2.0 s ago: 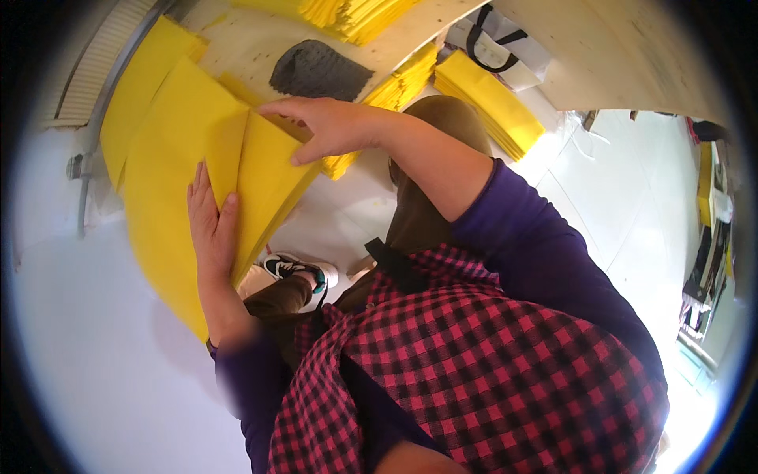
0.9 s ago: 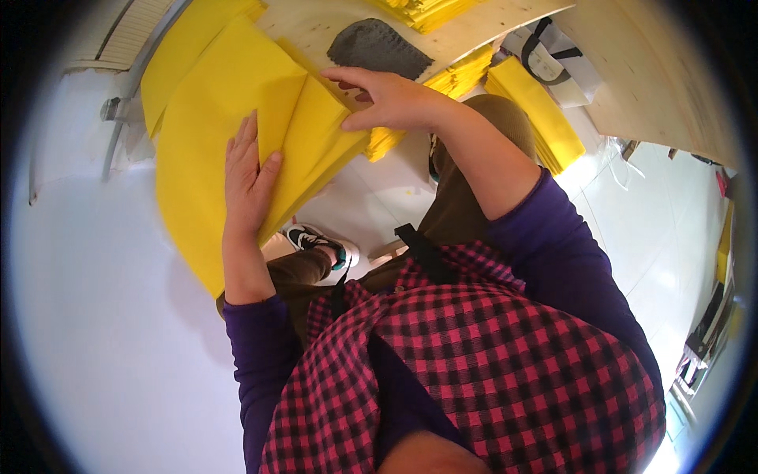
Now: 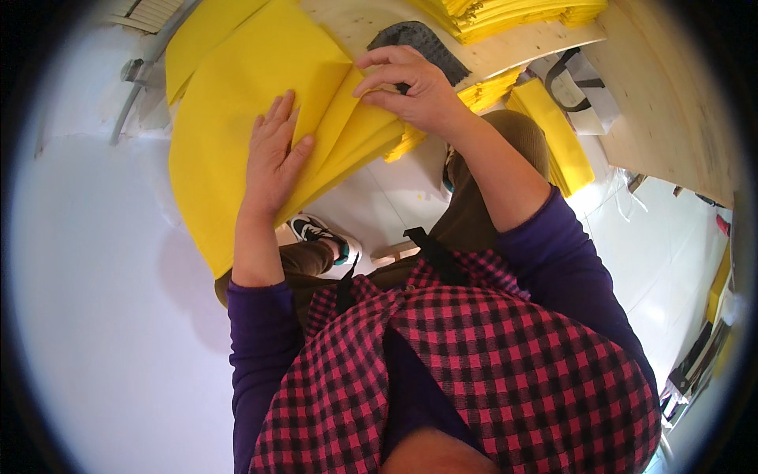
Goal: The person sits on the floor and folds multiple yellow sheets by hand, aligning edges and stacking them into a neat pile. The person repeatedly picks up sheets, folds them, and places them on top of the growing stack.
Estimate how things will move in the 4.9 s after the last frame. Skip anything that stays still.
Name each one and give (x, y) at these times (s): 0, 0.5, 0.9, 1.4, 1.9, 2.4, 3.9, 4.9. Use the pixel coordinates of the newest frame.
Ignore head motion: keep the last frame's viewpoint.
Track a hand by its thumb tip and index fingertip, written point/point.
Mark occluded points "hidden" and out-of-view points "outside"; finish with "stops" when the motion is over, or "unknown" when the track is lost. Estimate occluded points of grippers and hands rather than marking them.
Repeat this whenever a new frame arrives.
bunch of yellow fabric sheets: (249, 101) (242, 107) (245, 107) (244, 111) (246, 114) (245, 117) hidden (246, 117)
left hand: (312, 136)/(301, 103) (318, 146)/(307, 106) (309, 142)/(302, 111) (305, 143)/(302, 131) (303, 143)/(297, 138) (315, 152)/(315, 113) unknown
right hand: (370, 99)/(359, 90) (339, 80)/(335, 68) (403, 63)/(412, 54) (411, 66)/(409, 59) (382, 110)/(379, 103) (357, 90)/(359, 83) (393, 102)/(387, 93) (349, 80)/(350, 70)

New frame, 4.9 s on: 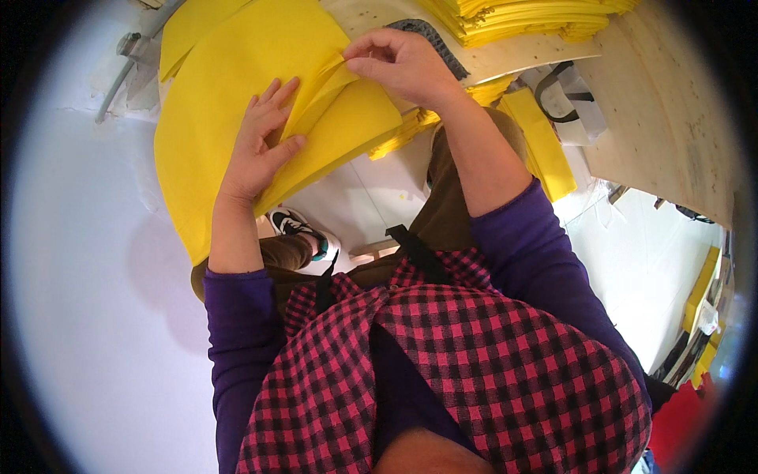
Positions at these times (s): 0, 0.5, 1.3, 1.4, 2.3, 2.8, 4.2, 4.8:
right hand: (350, 69)/(352, 60) (380, 104)/(379, 96) (381, 99)/(375, 87) (385, 110)/(379, 98) (346, 76)/(350, 64) (384, 112)/(380, 100) (380, 109)/(379, 101) (361, 89)/(364, 82)

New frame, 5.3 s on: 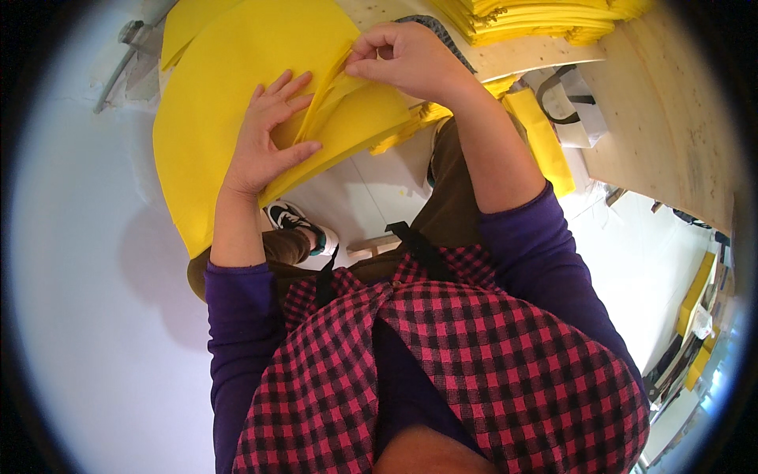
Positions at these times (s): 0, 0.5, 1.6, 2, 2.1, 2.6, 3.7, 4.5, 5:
left hand: (316, 144)/(315, 100) (298, 128)/(308, 100) (305, 130)/(314, 97) (314, 140)/(311, 97) (310, 135)/(309, 99) (294, 122)/(301, 98) (296, 125)/(302, 101) (303, 126)/(309, 99) (303, 126)/(309, 98)
right hand: (351, 70)/(356, 64) (382, 74)/(380, 64) (363, 76)/(366, 68) (333, 57)/(334, 50) (330, 53)/(332, 47) (417, 73)/(426, 64) (384, 92)/(384, 86) (370, 76)/(377, 73) (356, 70)/(363, 66)

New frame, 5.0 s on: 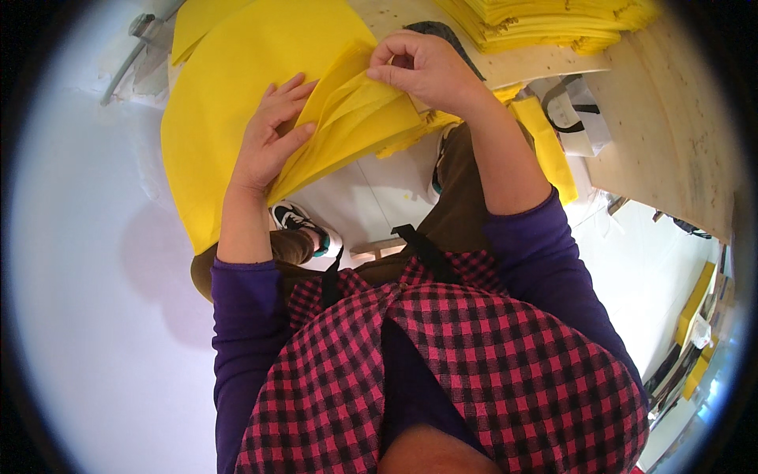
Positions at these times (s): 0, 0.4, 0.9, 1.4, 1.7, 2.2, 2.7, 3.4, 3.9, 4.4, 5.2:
left hand: (315, 127)/(321, 99) (318, 128)/(321, 102) (332, 138)/(332, 106) (324, 124)/(328, 92) (326, 127)/(328, 88) (333, 133)/(328, 86) (320, 125)/(315, 94) (315, 133)/(322, 102) (308, 129)/(318, 103) (283, 161)/(280, 122) (192, 228)/(194, 197)
right hand: (370, 74)/(377, 70) (384, 62)/(376, 55) (405, 63)/(397, 47) (397, 73)/(387, 62) (398, 50)/(383, 51) (391, 31)/(374, 51) (405, 29)/(380, 50) (425, 81)/(408, 60) (393, 81)/(371, 44) (395, 86)/(367, 72) (408, 91)/(378, 82)

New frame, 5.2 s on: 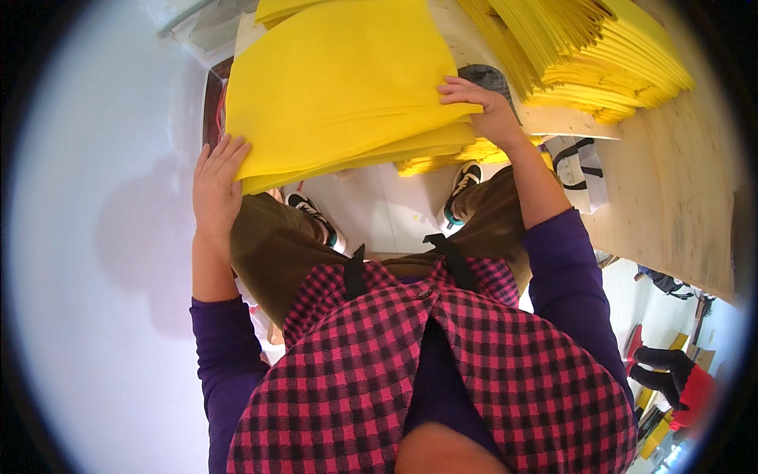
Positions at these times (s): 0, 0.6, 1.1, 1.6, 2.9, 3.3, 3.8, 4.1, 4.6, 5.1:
bunch of yellow fabric sheets: (341, 73) (338, 65) (337, 59) (339, 56) (335, 62) stops
left hand: (227, 174)/(245, 143) (233, 134)/(238, 128) (223, 110)/(230, 107) (230, 96)/(239, 95) (223, 108)/(235, 99) (243, 122)/(243, 102) (216, 107)/(232, 101) (213, 109)/(231, 103) (211, 109)/(231, 102) (227, 118)/(236, 110)
right hand: (462, 116)/(444, 101) (454, 87)/(448, 83) (452, 63)/(449, 68) (439, 53)/(442, 58) (466, 44)/(450, 53) (471, 42)/(448, 53) (472, 40)/(452, 55) (463, 46)/(451, 56) (447, 71)/(444, 66) (450, 76)/(446, 70)

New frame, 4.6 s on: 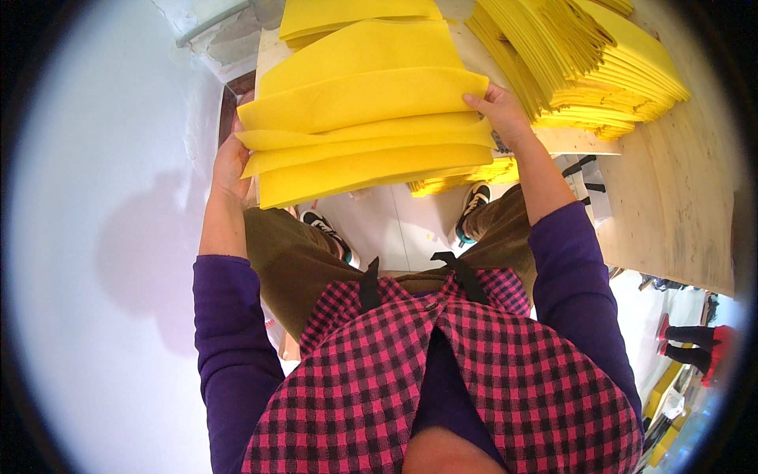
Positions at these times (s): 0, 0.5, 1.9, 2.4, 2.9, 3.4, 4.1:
left hand: (238, 121)/(258, 116) (254, 131)/(262, 124) (261, 167)/(268, 143) (266, 177)/(275, 157) (264, 169)/(270, 152) (261, 140)/(266, 138) (253, 139)/(261, 139)
right hand: (464, 95)/(460, 90) (466, 100)/(463, 95) (473, 131)/(468, 114) (476, 136)/(471, 121) (476, 126)/(473, 115) (468, 96)/(466, 99) (467, 86)/(467, 96)

